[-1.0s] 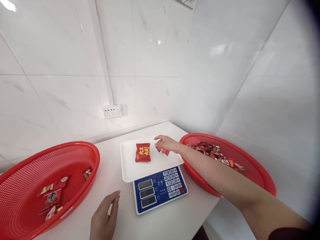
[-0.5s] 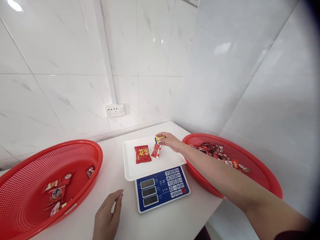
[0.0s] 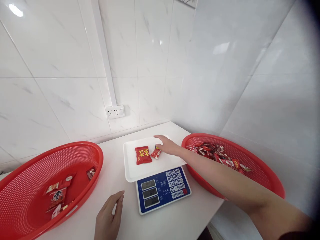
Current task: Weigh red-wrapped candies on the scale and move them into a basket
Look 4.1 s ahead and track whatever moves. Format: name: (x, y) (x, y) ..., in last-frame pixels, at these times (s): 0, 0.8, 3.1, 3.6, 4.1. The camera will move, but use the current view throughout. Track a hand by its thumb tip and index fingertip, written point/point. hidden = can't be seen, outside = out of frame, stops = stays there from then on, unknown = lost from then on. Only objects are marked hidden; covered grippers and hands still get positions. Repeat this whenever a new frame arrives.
red candy with round white logo: hidden hidden (208, 142) (198, 142) (169, 137)
right hand: (156, 145)/(153, 137) (166, 160)/(159, 149) (206, 143)/(207, 147) (193, 139)/(197, 144) (166, 137)/(170, 141)

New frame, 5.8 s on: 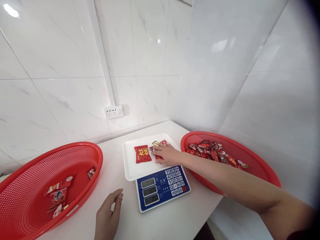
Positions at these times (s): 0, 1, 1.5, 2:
right hand: (155, 161)/(150, 153) (167, 151)/(159, 151) (179, 159)/(172, 155) (211, 170)/(203, 163)

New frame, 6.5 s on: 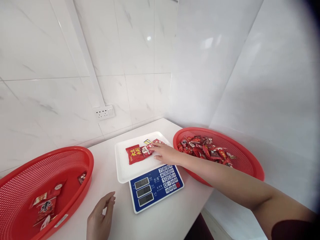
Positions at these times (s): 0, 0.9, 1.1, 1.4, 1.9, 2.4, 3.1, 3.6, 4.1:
small yellow candy: (147, 142) (147, 142) (147, 142) (147, 142) (142, 146) stops
red candy with round white logo: (151, 147) (148, 156) (149, 156) (149, 154) (153, 159) stops
red candy with white dots: (158, 142) (158, 142) (158, 142) (158, 142) (149, 145) stops
red plastic basket: hidden hidden hidden hidden hidden hidden hidden (29, 214) (70, 188)
right hand: (155, 156)/(149, 149) (147, 165)/(140, 153) (145, 165)/(142, 155) (146, 157)/(145, 155) (152, 148)/(149, 144) (162, 156)/(157, 151) (157, 228)/(155, 235) (158, 227)/(155, 233) (158, 226)/(155, 232)

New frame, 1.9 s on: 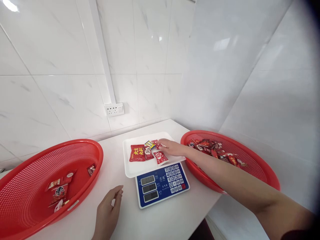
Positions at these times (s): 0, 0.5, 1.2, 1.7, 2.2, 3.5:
large red packet with yellow characters: (138, 153) (138, 153) (138, 153) (138, 153) (140, 155) (77, 190)
red plastic basket: hidden hidden hidden (51, 194) (84, 176) (84, 176)
right hand: (160, 147)/(156, 143) (171, 155)/(166, 151) (162, 225)/(160, 231) (163, 224)/(160, 230) (163, 223)/(160, 228) (163, 224)/(160, 227)

